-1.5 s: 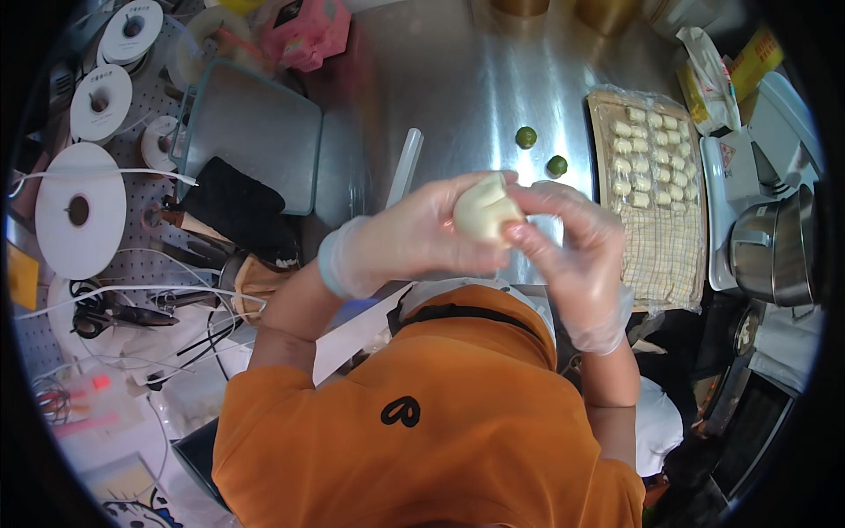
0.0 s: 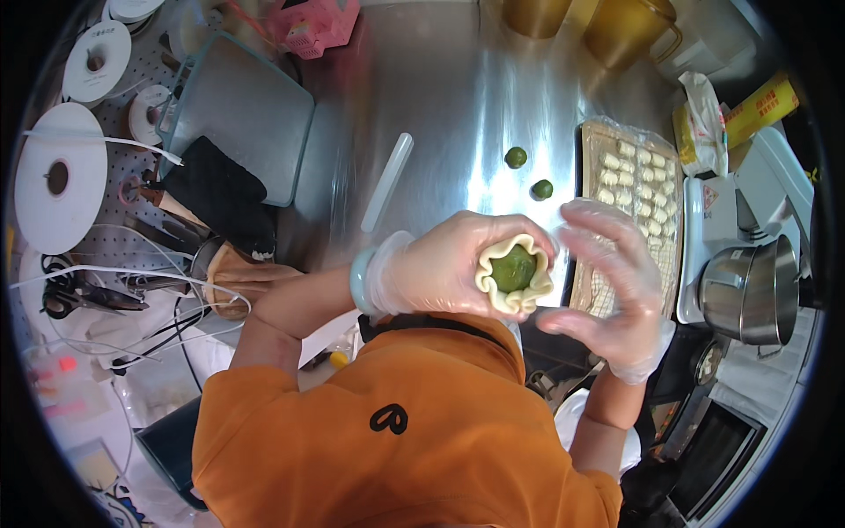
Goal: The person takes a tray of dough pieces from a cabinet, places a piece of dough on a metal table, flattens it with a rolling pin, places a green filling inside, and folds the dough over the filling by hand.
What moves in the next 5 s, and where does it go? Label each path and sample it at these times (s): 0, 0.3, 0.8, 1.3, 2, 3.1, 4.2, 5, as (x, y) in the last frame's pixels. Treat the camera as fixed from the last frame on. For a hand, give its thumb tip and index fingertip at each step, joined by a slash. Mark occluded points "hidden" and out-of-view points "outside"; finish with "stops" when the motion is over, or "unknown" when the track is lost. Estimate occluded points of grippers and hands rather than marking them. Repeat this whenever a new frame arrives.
white dough with green filling: (512, 272) (514, 248) (508, 250) (518, 210) (513, 213) (497, 233) (484, 232) (478, 245)
left hand: (517, 324)/(546, 263) (525, 271)/(552, 208) (516, 262)/(540, 215) (532, 214)/(531, 170) (528, 244)/(529, 153) (531, 248)/(526, 200) (516, 234)/(520, 202) (513, 247)/(515, 205)
right hand: (534, 312)/(558, 240) (531, 266)/(551, 222) (530, 242)/(541, 230) (518, 222)/(540, 200) (518, 225)/(538, 205) (490, 234)/(486, 202) (481, 241)/(482, 201) (471, 249)/(477, 215)

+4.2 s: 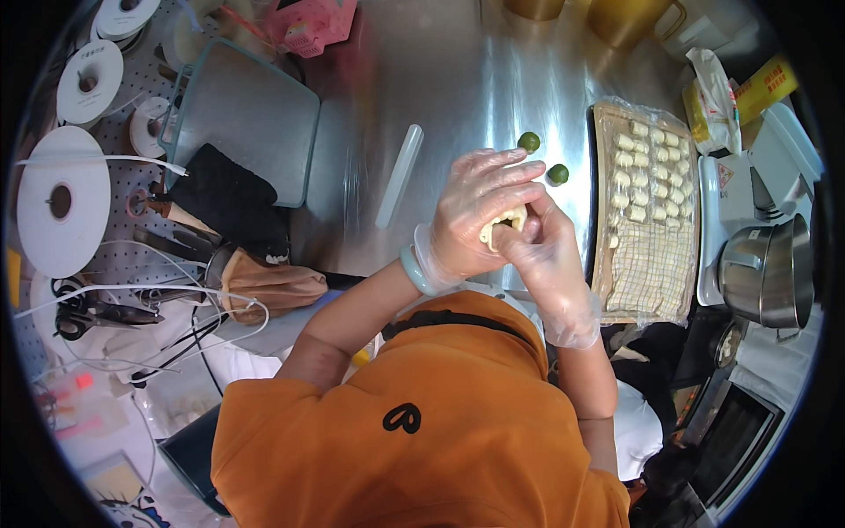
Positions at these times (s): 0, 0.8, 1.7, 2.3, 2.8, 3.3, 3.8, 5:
left hand: (535, 224)/(539, 191) (534, 238)/(533, 194) (535, 226)/(531, 194) (528, 243)/(539, 195) (525, 258)/(530, 163) (527, 216)/(526, 173) (530, 244)/(543, 185) (531, 222)/(532, 170)

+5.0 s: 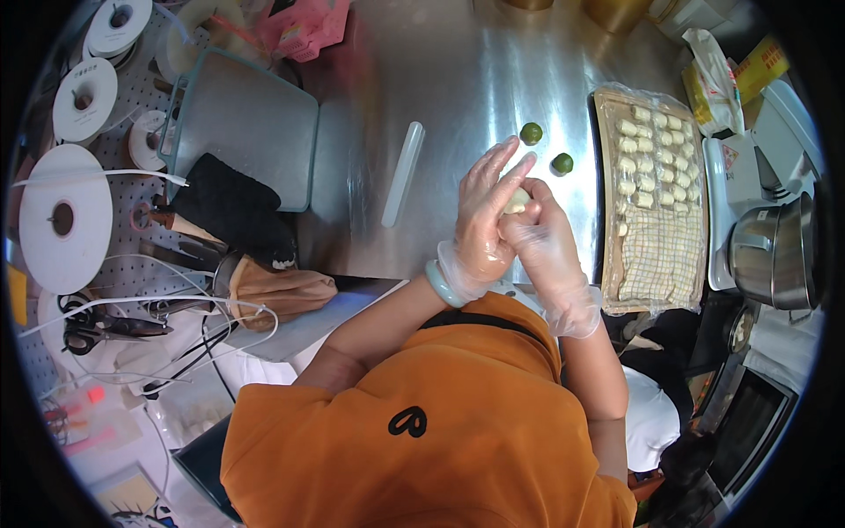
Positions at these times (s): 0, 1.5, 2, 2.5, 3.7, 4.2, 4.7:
white dough with green filling: (515, 202) (502, 212) (505, 220) (508, 209) (519, 246) (506, 258) (517, 264)
left hand: (536, 212)/(534, 159) (520, 208)/(532, 163) (522, 225)/(534, 160) (528, 218)/(531, 155) (543, 287)/(554, 174) (540, 276)/(574, 222) (535, 313)/(566, 216)
right hand: (505, 217)/(507, 188) (495, 225)/(505, 205) (492, 231)/(497, 203) (503, 219)/(504, 194) (539, 214)/(491, 223) (529, 238)/(497, 263) (547, 220)/(494, 223)

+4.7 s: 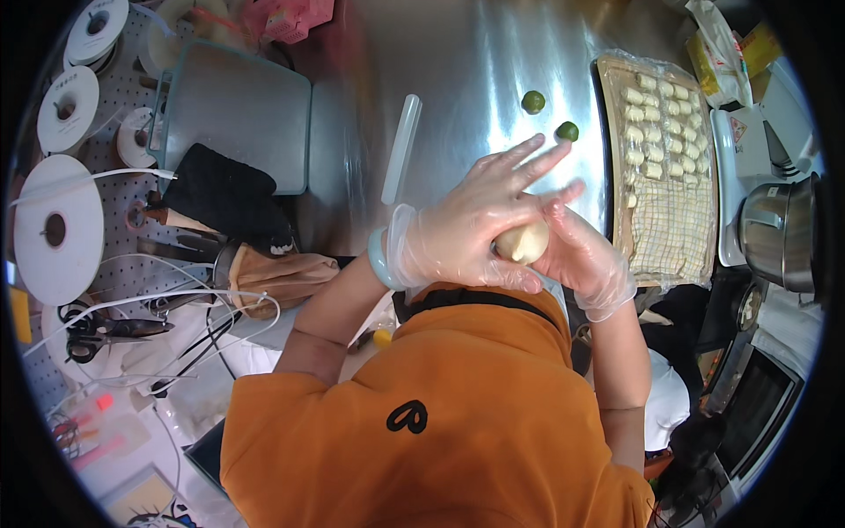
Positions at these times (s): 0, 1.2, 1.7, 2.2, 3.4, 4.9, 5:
white dough with green filling: (523, 240) (531, 234) (530, 243) (531, 237) (541, 194) (531, 193) (524, 190)
left hand: (544, 293)/(575, 187) (524, 273)/(556, 252) (523, 297)/(561, 250) (530, 278)/(554, 221) (472, 164)/(541, 173) (473, 151)/(543, 166) (472, 148)/(545, 161)
right hand: (554, 192)/(498, 196) (575, 200)/(508, 229) (584, 205)/(500, 216) (584, 202)/(502, 209) (515, 207)/(541, 139) (537, 171)/(528, 153) (543, 171)/(528, 146)

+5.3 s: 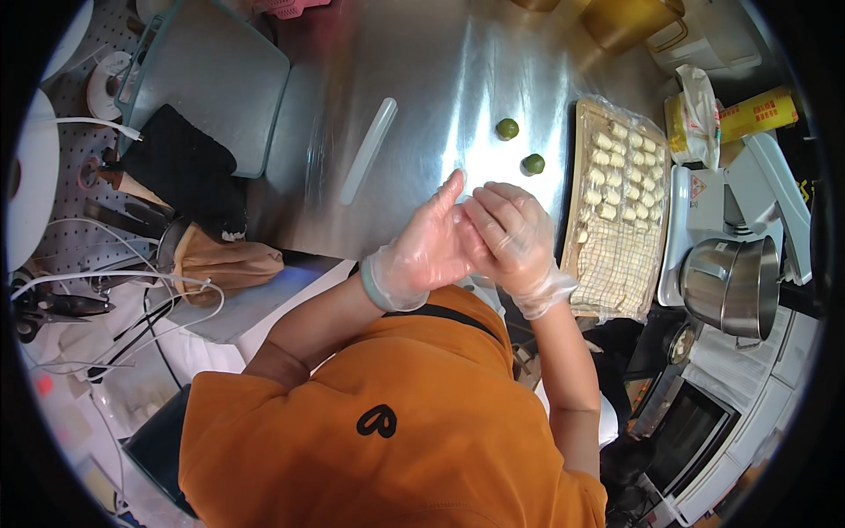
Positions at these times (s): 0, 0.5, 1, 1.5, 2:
white dough with green filling: (501, 213) (504, 209) (517, 227) (497, 206) hidden
left hand: (447, 172)/(506, 201) (474, 182)/(518, 183) (478, 196)/(513, 199) (471, 181)/(515, 191) (460, 180)/(498, 188)
right hand: (474, 222)/(480, 197) (530, 211)/(523, 164) (492, 200)/(500, 185) (498, 209)/(509, 166) (472, 203)/(478, 185)

